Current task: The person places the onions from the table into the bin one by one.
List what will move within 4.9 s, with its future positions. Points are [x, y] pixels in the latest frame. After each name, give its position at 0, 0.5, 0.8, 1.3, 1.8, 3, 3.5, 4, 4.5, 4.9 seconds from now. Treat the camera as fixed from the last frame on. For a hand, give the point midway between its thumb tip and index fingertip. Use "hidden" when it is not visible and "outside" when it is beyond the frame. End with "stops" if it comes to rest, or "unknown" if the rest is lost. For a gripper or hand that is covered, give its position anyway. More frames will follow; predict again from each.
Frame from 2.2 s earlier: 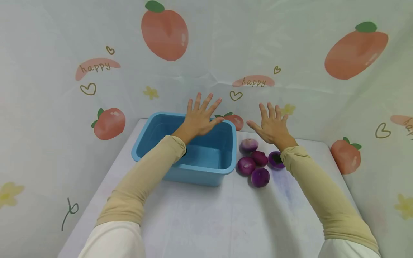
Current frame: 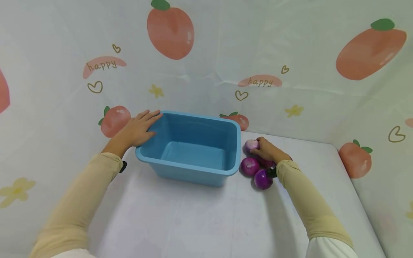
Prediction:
purple onion: [251, 147] [254, 145] [255, 140] [253, 126] [222, 120] [176, 133] [172, 138] [173, 140] [175, 146] [178, 147]
right hand: [254, 145] [256, 146] [255, 139] [252, 126] [221, 120] [173, 133] [171, 139] [171, 141] [173, 141] [170, 132]

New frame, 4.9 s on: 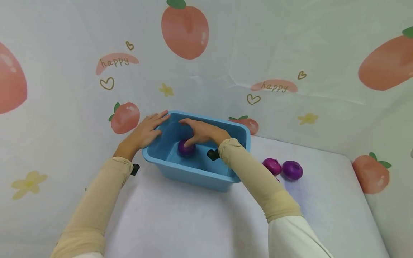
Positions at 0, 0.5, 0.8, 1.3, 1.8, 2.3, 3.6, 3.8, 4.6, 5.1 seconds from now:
purple onion: [292, 170] [292, 170] [292, 170] [292, 170] [292, 170] [295, 170] [296, 141] [289, 133] [235, 108] [194, 123]
right hand: [179, 133] [212, 118] [249, 119] [293, 142] [298, 162] [294, 168] [296, 138] [289, 130] [233, 105] [191, 121]

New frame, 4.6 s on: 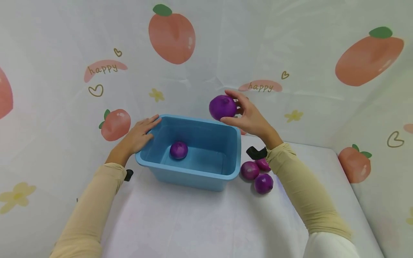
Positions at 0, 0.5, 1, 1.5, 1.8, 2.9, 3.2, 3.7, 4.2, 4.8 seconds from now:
purple onion: [223, 108] [185, 125] [171, 138] [168, 149] [170, 154] [172, 163] stops
right hand: [222, 106] [182, 123] [169, 136] [166, 147] [167, 152] [168, 154] [168, 145] [187, 125] [236, 119] [266, 147]

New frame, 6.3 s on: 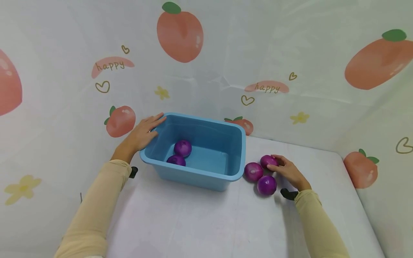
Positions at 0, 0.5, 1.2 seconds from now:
magenta onion: [269, 163] [271, 149] [239, 124]
right hand: [269, 162] [271, 146] [235, 122]

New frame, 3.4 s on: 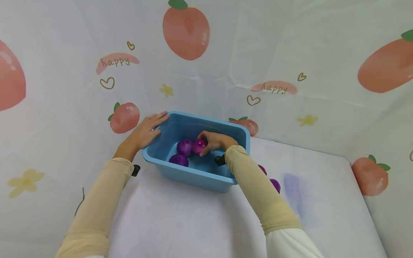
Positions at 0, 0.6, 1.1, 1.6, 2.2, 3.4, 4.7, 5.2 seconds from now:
purple onion: [274, 186] [274, 186] [274, 186] [274, 186] [274, 186] [272, 192] [273, 154] [243, 138]
right hand: [196, 147] [195, 146] [190, 138] [203, 123] [253, 133] [266, 190] [267, 153] [237, 137]

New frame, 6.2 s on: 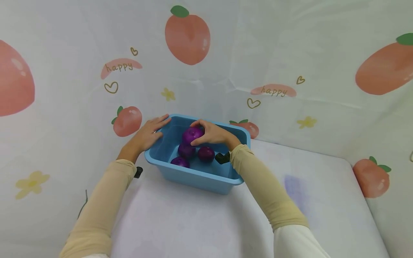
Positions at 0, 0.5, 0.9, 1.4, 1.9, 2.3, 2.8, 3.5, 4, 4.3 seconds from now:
purple onion: [193, 136] [194, 154] [196, 159] [199, 168] stops
right hand: [189, 135] [189, 153] [191, 158] [189, 155] [189, 136] [231, 124] [265, 154] [255, 175] [256, 169] [260, 170]

